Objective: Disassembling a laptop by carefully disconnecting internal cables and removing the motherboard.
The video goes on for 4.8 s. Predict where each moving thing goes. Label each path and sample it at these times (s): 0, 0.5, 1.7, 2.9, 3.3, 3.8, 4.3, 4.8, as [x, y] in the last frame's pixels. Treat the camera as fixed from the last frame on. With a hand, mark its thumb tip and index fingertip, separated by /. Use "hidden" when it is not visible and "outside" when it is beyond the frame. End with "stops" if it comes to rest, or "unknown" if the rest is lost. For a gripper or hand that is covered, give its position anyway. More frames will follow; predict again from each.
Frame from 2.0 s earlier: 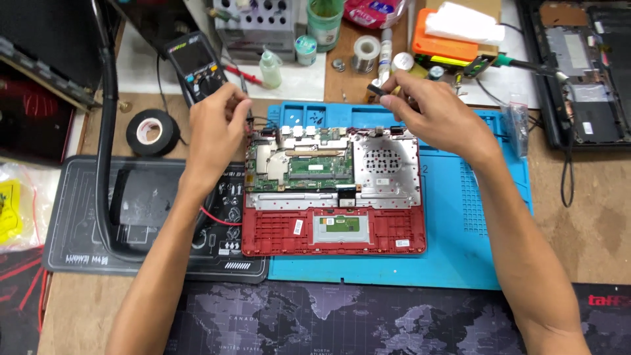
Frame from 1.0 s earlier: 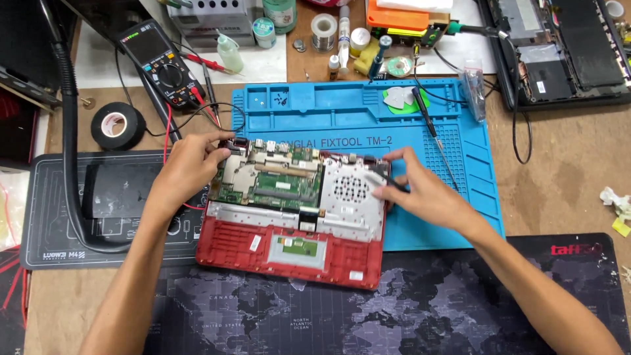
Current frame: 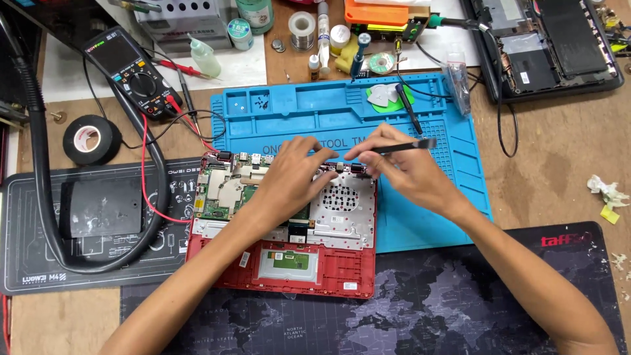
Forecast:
black flat pry tool: [394, 148] [379, 151] [363, 139] [347, 150] [388, 150] [359, 152] [355, 148] [391, 156]
right hand: [363, 155]/[351, 158] [356, 160]/[355, 158] [348, 156]/[346, 158] [341, 160]/[342, 167] [361, 160]/[355, 158] [344, 163]/[342, 161] [341, 165]/[340, 162] [356, 169]/[352, 164]

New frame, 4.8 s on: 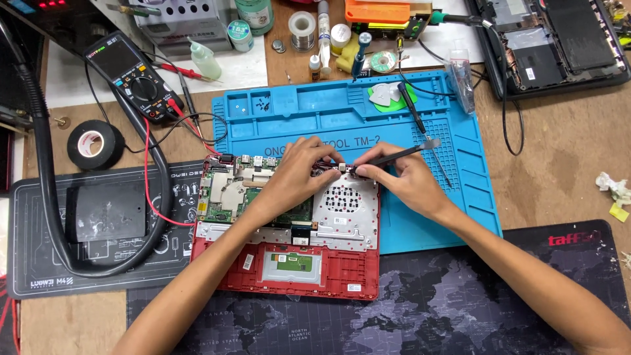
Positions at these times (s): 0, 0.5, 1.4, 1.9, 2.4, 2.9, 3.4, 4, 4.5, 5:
black flat pry tool: [394, 156] [400, 160] [363, 168] [352, 162] [379, 164] [359, 164] [365, 165] [365, 166] [363, 164] [355, 168]
right hand: [359, 169]/[355, 164] [388, 170]/[380, 140] [377, 167]/[373, 166] [368, 155]/[365, 159] [369, 169]/[365, 166] [371, 165]/[362, 165] [370, 167]/[366, 166] [371, 168]/[365, 167] [371, 166]/[366, 167] [370, 163]/[364, 168]

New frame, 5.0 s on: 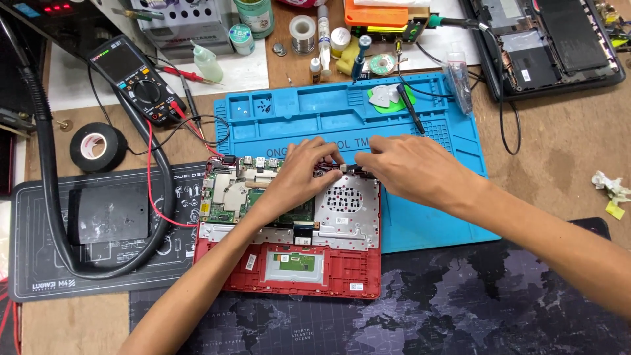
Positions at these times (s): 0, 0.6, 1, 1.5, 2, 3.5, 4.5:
left hand: [340, 175]/[342, 166] [334, 173]/[339, 164] [341, 174]/[342, 164] [341, 176]/[344, 164] [318, 161]/[322, 154] [288, 164]/[295, 159] [300, 167]/[308, 159]
right hand: [373, 163]/[367, 168] [341, 156]/[341, 167] [369, 162]/[369, 169] [371, 165]/[360, 158] [350, 180]/[347, 157] [333, 173]/[333, 165] [337, 177]/[331, 172]

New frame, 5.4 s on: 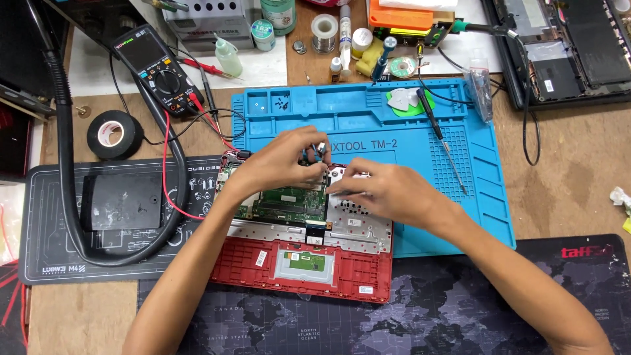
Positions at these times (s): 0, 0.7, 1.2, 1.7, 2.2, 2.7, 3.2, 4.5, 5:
black flat pry tool: [360, 177] [381, 136] [382, 133] [389, 148] [382, 145] [327, 143] [292, 89] hidden hidden
left hand: [322, 167]/[335, 142] [327, 178]/[333, 174] [289, 143]/[292, 127] [237, 169]/[229, 152] [240, 177]/[235, 155] [281, 169]/[275, 123] [277, 122]/[283, 115] [199, 60]/[192, 31] [226, 81]/[223, 64]
right hand: [347, 197]/[338, 191] [354, 148]/[346, 136] [382, 140]/[372, 125] [416, 168]/[411, 156] [394, 152]/[392, 144] [327, 149]/[322, 141] [290, 81]/[291, 68] outside [244, 29]/[232, 19]

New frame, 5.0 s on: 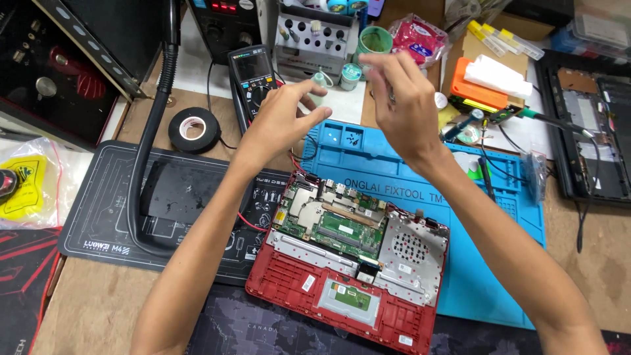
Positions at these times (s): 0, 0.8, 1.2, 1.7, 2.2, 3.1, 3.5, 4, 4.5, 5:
opened red laptop with exposed motherboard: [353, 261] [350, 260] [354, 263] [403, 259] stops
dark-handled precision screwdriver: [490, 192] [490, 192] [490, 192] [490, 192] [488, 191] [489, 199] [478, 192] [484, 192] [496, 183] [464, 160]
left hand: [329, 112]/[327, 96] [309, 198]/[296, 171] [323, 201]/[302, 178] [369, 209]/[345, 185] [363, 199]/[352, 171] [398, 204]/[402, 188] [409, 221]/[412, 208] [412, 218]/[411, 208] [410, 202]/[410, 193] [365, 146]/[366, 141]
right hand: [369, 75]/[362, 65] [447, 263]/[453, 250] [470, 277]/[475, 276] [502, 261]/[510, 262] [490, 200]/[500, 189] [483, 186]/[480, 181] [476, 189]/[472, 186] [482, 185]/[472, 183] [501, 184]/[487, 180] [486, 157]/[498, 147]

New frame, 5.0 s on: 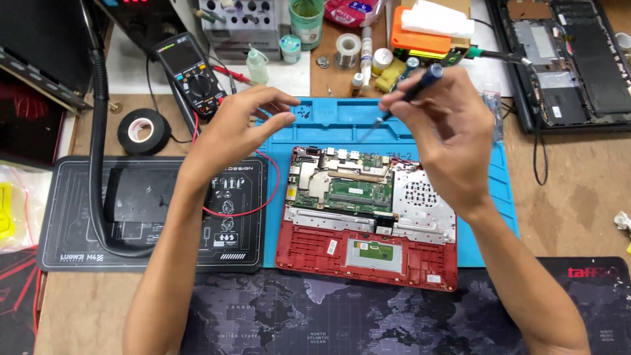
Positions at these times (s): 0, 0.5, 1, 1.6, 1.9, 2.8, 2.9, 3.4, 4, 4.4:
dark-handled precision screwdriver: [391, 110] [297, 123] [288, 123] [279, 125] [285, 121] [286, 118] [288, 123] [284, 117] [309, 109] [337, 85]
left hand: [294, 115]/[298, 109] [283, 115]/[290, 114] [282, 121]/[292, 123] [288, 131]/[302, 129] [294, 141]/[299, 138] [306, 142]/[282, 130] [304, 154]/[320, 88] [295, 133]/[299, 128] [287, 159]/[291, 141] [289, 131]/[287, 132]
right hand: [395, 102]/[402, 89] [304, 116]/[323, 79] [292, 120]/[307, 85] [274, 112]/[288, 98] [275, 122]/[292, 105] [278, 119]/[288, 93] [279, 111]/[293, 95] [285, 114]/[279, 86] [333, 88]/[357, 55] [369, 62]/[405, 38]

